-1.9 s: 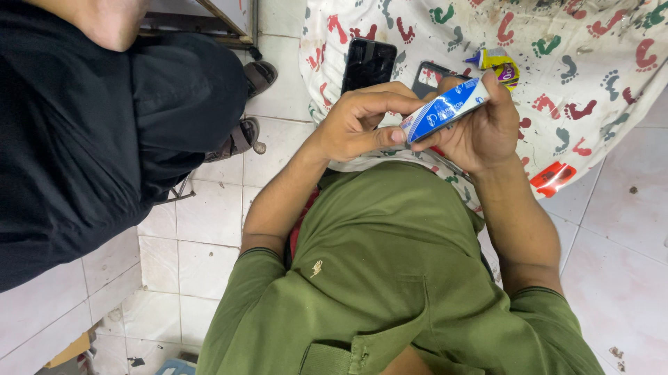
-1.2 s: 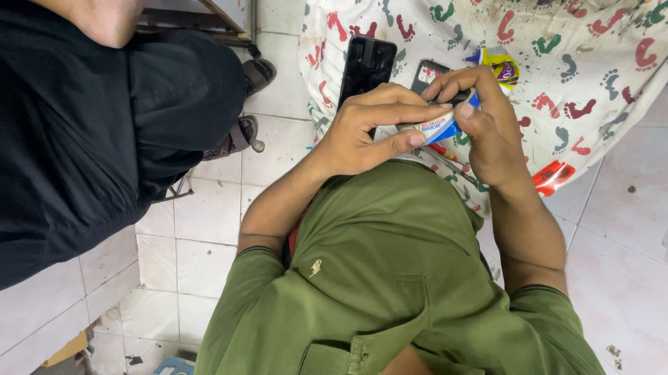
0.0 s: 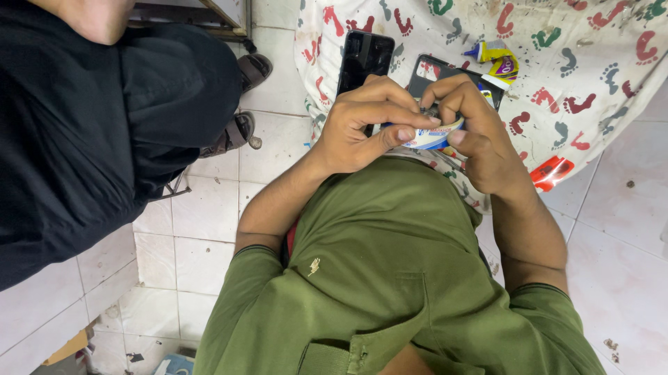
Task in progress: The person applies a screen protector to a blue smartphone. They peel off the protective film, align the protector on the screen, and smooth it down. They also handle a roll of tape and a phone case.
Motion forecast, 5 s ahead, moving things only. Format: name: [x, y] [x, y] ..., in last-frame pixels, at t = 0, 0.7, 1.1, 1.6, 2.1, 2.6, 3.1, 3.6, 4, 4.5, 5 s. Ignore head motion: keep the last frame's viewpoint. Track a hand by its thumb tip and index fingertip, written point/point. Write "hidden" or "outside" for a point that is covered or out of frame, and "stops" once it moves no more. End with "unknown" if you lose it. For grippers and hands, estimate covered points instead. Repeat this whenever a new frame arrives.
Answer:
blue and white tape roll: [430, 127] [433, 120] [433, 124] [444, 113] [445, 114] [443, 121] [441, 128] [447, 123] stops
left hand: [412, 138]/[427, 124] [430, 152]/[439, 139] [421, 125]/[430, 107] [422, 127]/[430, 127] [421, 134]/[427, 130] [425, 141]/[412, 115] [427, 150]/[408, 141] [425, 130]/[447, 130] [420, 136]/[438, 127] [420, 135]/[428, 128] [410, 130]/[418, 126]
right hand: [458, 133]/[452, 122] [457, 156]/[457, 125] [430, 143]/[452, 118] [432, 138]/[466, 126] [438, 138]/[467, 125] [436, 142]/[468, 130] [434, 153]/[465, 137] [437, 142]/[467, 124] [442, 134]/[473, 123] [439, 136]/[470, 128] [436, 138]/[470, 127]

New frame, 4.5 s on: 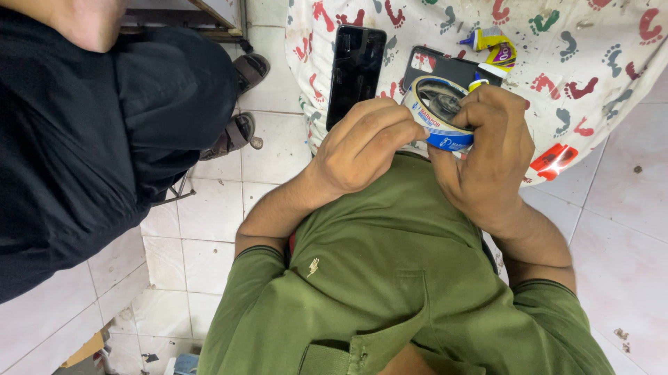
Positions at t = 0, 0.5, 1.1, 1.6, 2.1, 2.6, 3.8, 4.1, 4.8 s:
blue and white tape roll: [439, 112] [439, 115] [440, 123] [438, 124] [440, 122] [440, 123] [454, 106] stops
left hand: [411, 129]/[418, 122] [402, 125]/[407, 120] [409, 122]/[399, 113] [409, 124]/[402, 123] [406, 126]/[403, 126] [412, 128]/[409, 123] [406, 113]/[409, 101] [406, 106]/[404, 102] [399, 107]/[391, 99]
right hand: [432, 130]/[462, 120] [429, 131]/[463, 119] [428, 138]/[467, 130] [426, 137]/[466, 134] [427, 134]/[468, 134] [427, 135]/[467, 135] [444, 120]/[479, 119] [436, 120]/[478, 119] [436, 120]/[476, 117]

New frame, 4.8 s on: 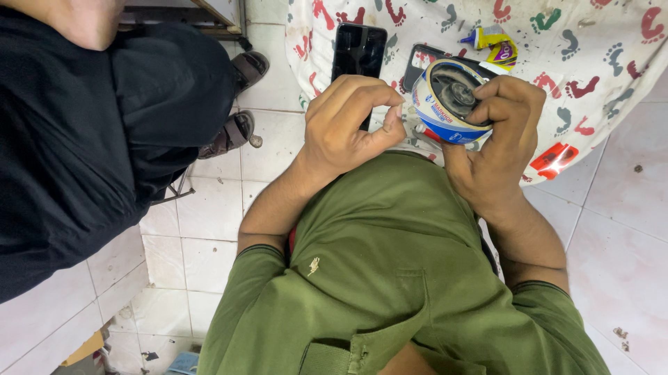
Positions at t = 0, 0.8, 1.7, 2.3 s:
blue and white tape roll: [452, 100] [448, 110] [437, 125] [447, 109]
left hand: [401, 104]/[392, 95] [406, 114]/[405, 103] [407, 129]/[402, 124] [403, 118]/[407, 111]
right hand: [438, 117]/[478, 114] [436, 120]/[476, 119] [421, 138]/[461, 135] [448, 125]/[474, 121]

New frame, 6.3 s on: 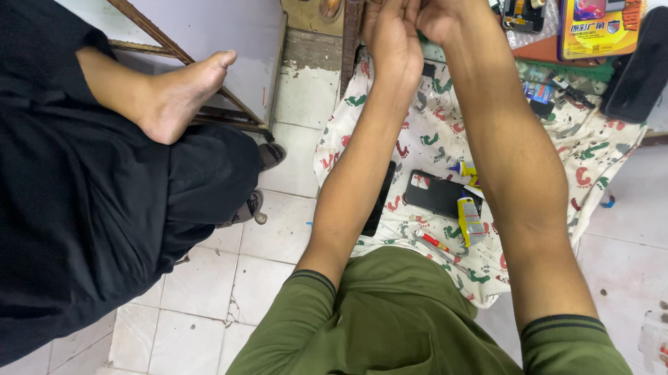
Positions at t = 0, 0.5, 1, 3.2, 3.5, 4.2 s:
blue and white tape roll: hidden hidden hidden hidden [451, 50] [463, 144]

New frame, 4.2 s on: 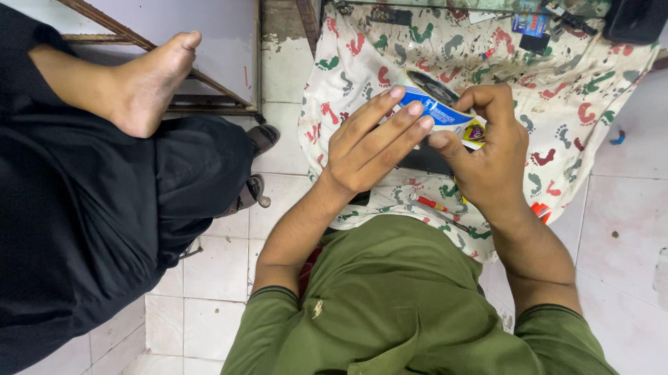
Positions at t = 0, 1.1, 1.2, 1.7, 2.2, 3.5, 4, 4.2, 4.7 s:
blue and white tape roll: [436, 102] [426, 142] [426, 141] [436, 137] [431, 141] [417, 148] [420, 158] [404, 168] [404, 173]
left hand: [418, 125]/[428, 118] [411, 147]/[418, 136] [405, 142]/[413, 132] [407, 153]/[412, 149] [409, 162]/[418, 156] [398, 134]/[406, 125] [414, 172]/[420, 140] [410, 177]/[413, 144] [399, 172]/[407, 150]
right hand: [427, 139]/[465, 110] [415, 166]/[446, 153] [411, 167]/[445, 154] [412, 167]/[446, 159] [410, 171]/[445, 160] [427, 185]/[435, 153] [439, 162]/[436, 147] [441, 173]/[433, 155] [438, 187]/[431, 144]

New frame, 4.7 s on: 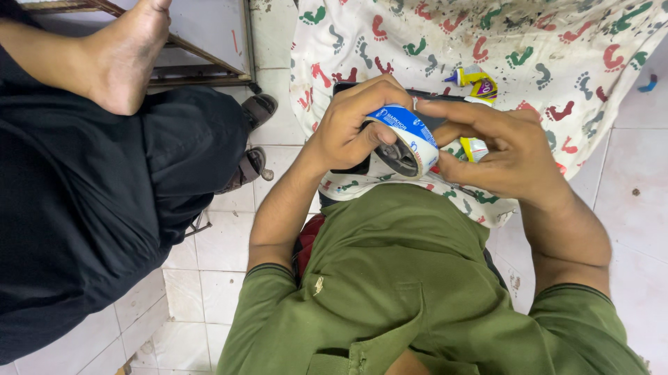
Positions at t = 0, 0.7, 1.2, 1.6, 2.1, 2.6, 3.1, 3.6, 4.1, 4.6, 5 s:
blue and white tape roll: [402, 140] [408, 120] [401, 132] [401, 130] [418, 127] [417, 148] [414, 151] [414, 145] stops
left hand: [394, 139]/[406, 112] [405, 122]/[405, 104] [375, 89]/[391, 110] [378, 82]/[389, 107] [408, 151]/[420, 112] [416, 161]/[408, 148] [413, 173]/[407, 166] [419, 178]/[411, 177] [405, 178]/[410, 176] [406, 175]/[409, 173] [411, 176]/[411, 173]
right hand: [442, 153]/[433, 104] [428, 129]/[427, 108] [419, 152]/[418, 120] [413, 163]/[425, 130] [444, 146]/[441, 131] [430, 159]/[455, 151] [439, 157]/[459, 163] [448, 140]/[463, 148] [444, 147]/[454, 160] [440, 151]/[451, 162] [439, 154]/[448, 163]

